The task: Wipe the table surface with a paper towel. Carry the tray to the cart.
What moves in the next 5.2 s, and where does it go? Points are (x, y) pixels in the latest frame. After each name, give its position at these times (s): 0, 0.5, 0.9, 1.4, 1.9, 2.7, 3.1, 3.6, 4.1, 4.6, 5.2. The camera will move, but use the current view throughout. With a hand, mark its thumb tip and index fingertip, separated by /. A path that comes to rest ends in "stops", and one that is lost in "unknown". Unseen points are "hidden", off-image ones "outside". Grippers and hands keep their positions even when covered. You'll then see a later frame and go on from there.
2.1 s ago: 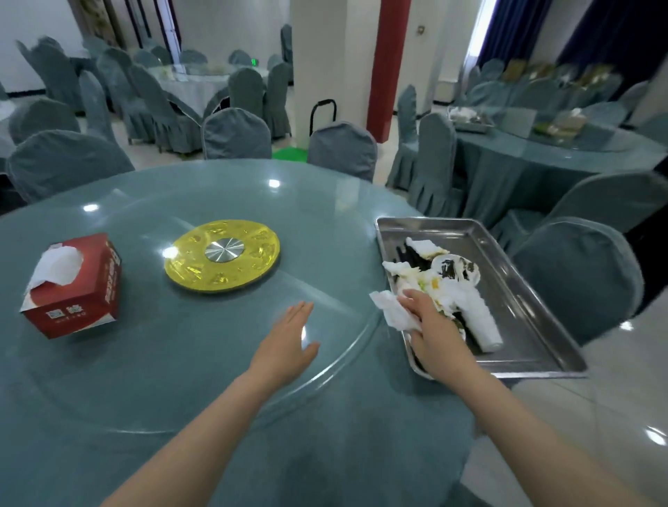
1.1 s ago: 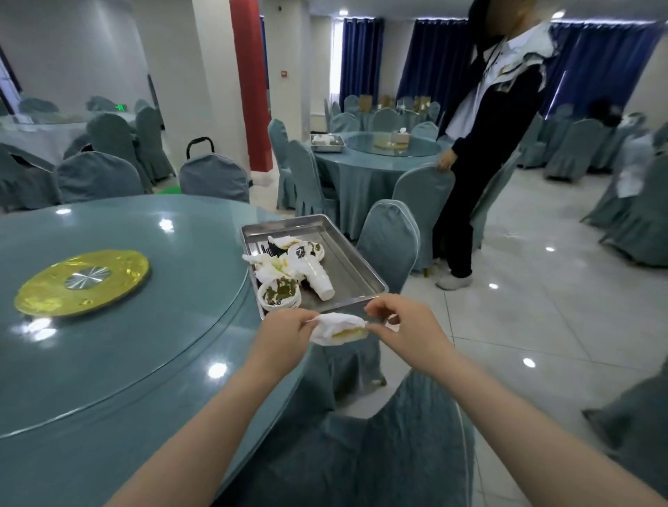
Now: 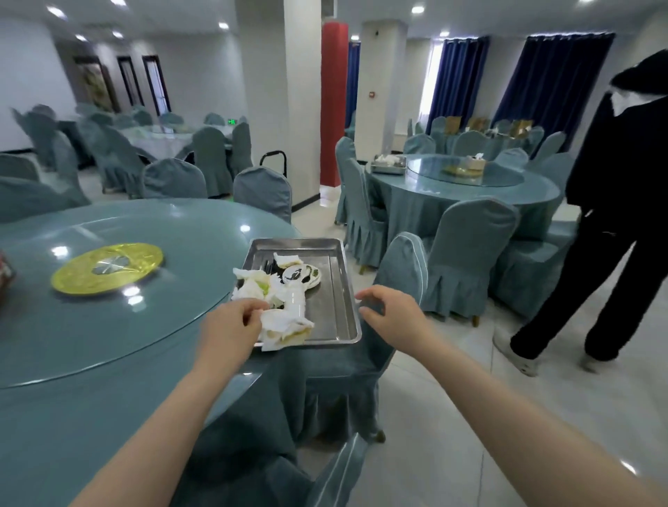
stained white paper towel: (284, 328) (346, 264) (363, 235) (305, 216) (312, 201) stops
metal tray with dirty dishes: (299, 290) (299, 290) (299, 290) (299, 290) (299, 290) (307, 283) (312, 276) (323, 243) (343, 236) (329, 287) outside
left hand: (251, 311)/(267, 305) (308, 265)/(313, 261) (314, 260)/(316, 258) (271, 255)/(273, 252) (240, 283)/(241, 278) (250, 297)/(252, 284) (266, 280)/(260, 266) (272, 254)/(265, 236) (301, 263)/(288, 247) (314, 355)/(288, 340) unknown
right hand: (362, 308)/(354, 296) (390, 259)/(383, 249) (380, 249)/(372, 244) (324, 252)/(317, 250) (328, 266)/(324, 266) (352, 277)/(348, 265) (358, 265)/(350, 252) (359, 228)/(353, 215) (359, 211)/(345, 203) (314, 236)/(294, 229) (221, 428)/(180, 438)

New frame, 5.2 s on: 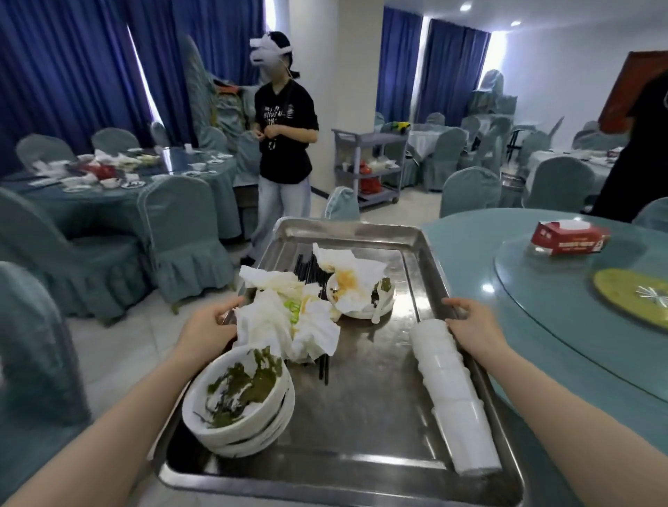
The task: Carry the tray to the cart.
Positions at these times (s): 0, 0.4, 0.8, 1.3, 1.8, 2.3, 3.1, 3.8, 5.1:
metal tray with dirty dishes: (344, 345) (305, 292) (288, 259) (286, 214) (302, 181) (325, 163) (356, 140) (372, 131) (376, 137)
left hand: (244, 329)/(254, 299) (217, 260)/(229, 257) (230, 235)/(229, 229) (245, 193)/(247, 186) (271, 166)/(273, 162) (302, 150)/(304, 148) (340, 130)/(341, 130) (358, 121)/(359, 122) (359, 129)/(358, 133)
right hand: (448, 326)/(440, 303) (377, 264)/(373, 258) (342, 233)/(343, 231) (331, 203)/(332, 198) (333, 171)/(335, 168) (349, 156)/(351, 153) (378, 135)/(379, 133) (391, 127)/(392, 126) (391, 134)/(393, 134)

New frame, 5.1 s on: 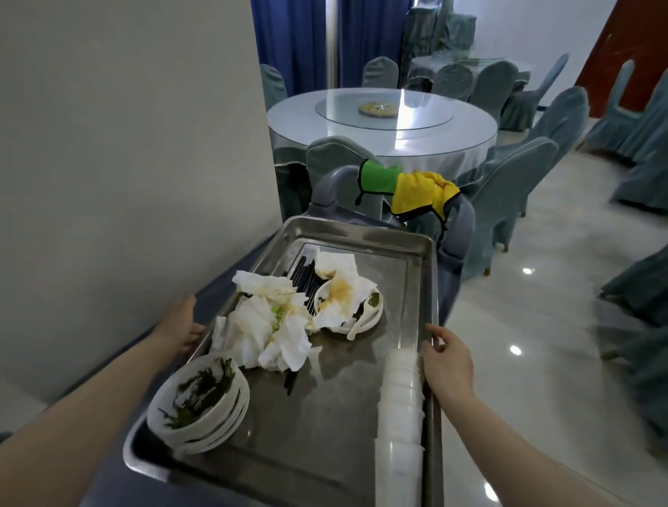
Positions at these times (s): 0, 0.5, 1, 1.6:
metal tray with dirty dishes: (318, 350) (318, 361) (302, 398) (239, 425)
left hand: (190, 296)/(192, 308) (176, 323)/(188, 325) (124, 450)/(131, 413) outside
right hand: (427, 341)/(427, 325) (437, 391)/(425, 380) outside/(419, 498) outside

